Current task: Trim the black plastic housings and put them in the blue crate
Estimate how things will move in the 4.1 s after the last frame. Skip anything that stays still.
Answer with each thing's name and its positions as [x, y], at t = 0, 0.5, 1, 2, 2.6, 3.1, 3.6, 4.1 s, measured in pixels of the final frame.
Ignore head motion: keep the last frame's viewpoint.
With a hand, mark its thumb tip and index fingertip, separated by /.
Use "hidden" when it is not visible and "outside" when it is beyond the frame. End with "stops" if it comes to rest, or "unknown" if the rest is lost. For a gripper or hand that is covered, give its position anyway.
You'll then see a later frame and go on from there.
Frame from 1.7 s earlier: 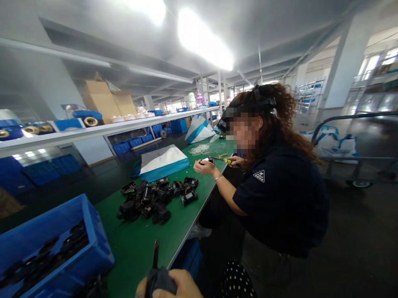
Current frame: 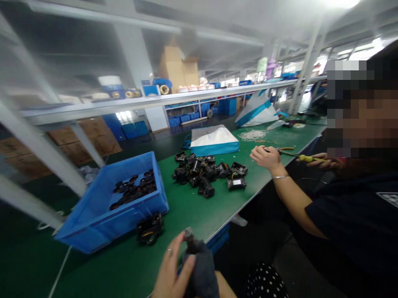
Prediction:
long knife with wooden handle: [193, 247] [198, 237] [217, 241] [207, 211] [220, 226] [280, 243] [278, 239] [281, 239]
grey cloth: [200, 272] [208, 246] [225, 250] [215, 231] [235, 234] [248, 232] [244, 231] [232, 229]
black plastic housing: [150, 229] [150, 229] [161, 233] [191, 242] [181, 225] [194, 222] [194, 224] [189, 225]
right hand: [254, 151]/[243, 150] [261, 146]/[251, 150] [232, 186]/[231, 186] [205, 258]/[206, 233] [242, 257]/[237, 245] [278, 235]/[253, 214] [266, 229]/[248, 212] [248, 226]/[235, 213]

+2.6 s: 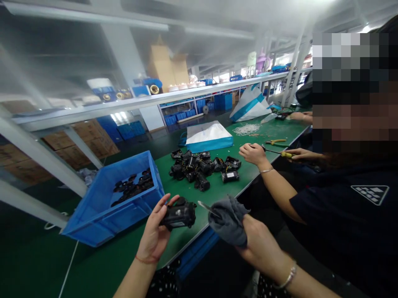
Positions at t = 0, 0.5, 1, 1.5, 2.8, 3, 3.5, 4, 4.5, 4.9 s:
long knife with wooden handle: [215, 214] [265, 224] [264, 221] [267, 221] [252, 253] [255, 259] [248, 266] [226, 248] [212, 218] [213, 236]
grey cloth: [228, 220] [239, 217] [235, 216] [225, 215] [236, 248] [236, 251] [233, 260] [214, 241] [214, 224] [213, 247]
black plastic housing: [178, 214] [191, 211] [191, 213] [186, 215] [194, 224] [195, 224] [195, 225] [175, 210] [186, 237] [169, 210]
left hand: [168, 203]/[170, 197] [187, 208]/[186, 204] [184, 204]/[190, 200] [186, 205]/[187, 206] [200, 214]/[192, 221] [202, 215]/[194, 221] [201, 216]/[193, 221] [180, 202]/[174, 199] [183, 227]/[190, 216] [159, 199]/[169, 194]
right hand: [234, 239]/[230, 229] [264, 218]/[243, 201] [254, 213]/[239, 200] [239, 211]/[228, 202] [250, 268]/[244, 264] [250, 284]/[242, 272] [244, 297]/[242, 280] [216, 271]/[210, 257] [206, 241]/[201, 223] [211, 257]/[197, 247]

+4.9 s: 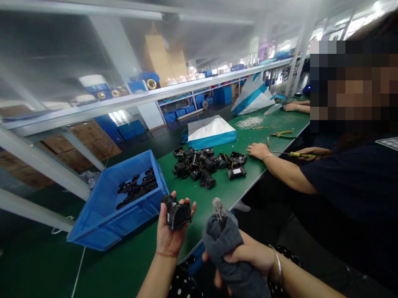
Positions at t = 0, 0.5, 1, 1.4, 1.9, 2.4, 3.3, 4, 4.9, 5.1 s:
long knife with wooden handle: [226, 240] [211, 255] [214, 256] [213, 257] [219, 246] [228, 238] [228, 218] hidden [221, 227] [199, 201]
grey cloth: [228, 252] [211, 268] [215, 268] [213, 270] [214, 252] [219, 239] [220, 212] hidden [214, 215] [195, 189]
black plastic housing: [177, 213] [177, 204] [181, 203] [180, 203] [179, 202] [184, 202] [190, 198] [188, 199] [182, 194] [158, 166]
left hand: [166, 201]/[175, 196] [166, 199]/[170, 189] [168, 192]/[175, 188] [174, 190]/[175, 189] [175, 188]/[176, 190] [178, 188]/[179, 191] [192, 186]/[188, 189] [187, 187]/[181, 194] [183, 181]/[178, 184] [166, 151]/[158, 154]
right hand: [227, 264]/[210, 252] [204, 250]/[211, 288] [203, 249]/[204, 283] [201, 258]/[213, 281] [202, 249]/[200, 255] [206, 240]/[209, 238] [221, 225]/[226, 217] unknown

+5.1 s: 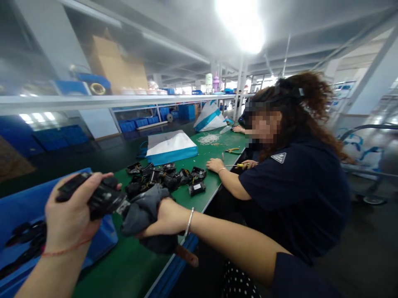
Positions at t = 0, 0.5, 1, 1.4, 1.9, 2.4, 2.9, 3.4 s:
long knife with wooden handle: [152, 229] [131, 211] [126, 232] [154, 240] [180, 196] [189, 216] [169, 232] [114, 205]
grey cloth: [148, 215] [131, 202] [135, 239] [158, 246] [173, 195] [186, 216] [171, 228] [112, 201]
black plastic housing: [93, 195] [74, 177] [52, 188] [79, 208] [116, 213] [119, 239] [101, 243] [6, 231]
left hand: [108, 173]/[95, 177] [91, 160]/[74, 160] [61, 163]/[56, 167] [82, 184]/[75, 191] [110, 213]/[109, 211] [114, 228]/[118, 233] [94, 232]/[81, 231] [0, 225]/outside
right hand: [137, 241]/[129, 217] [115, 225]/[111, 199] [124, 253]/[121, 248] [140, 257]/[138, 254] [178, 191]/[171, 184] [190, 214]/[182, 207] [160, 236]/[155, 232] [119, 207]/[119, 202]

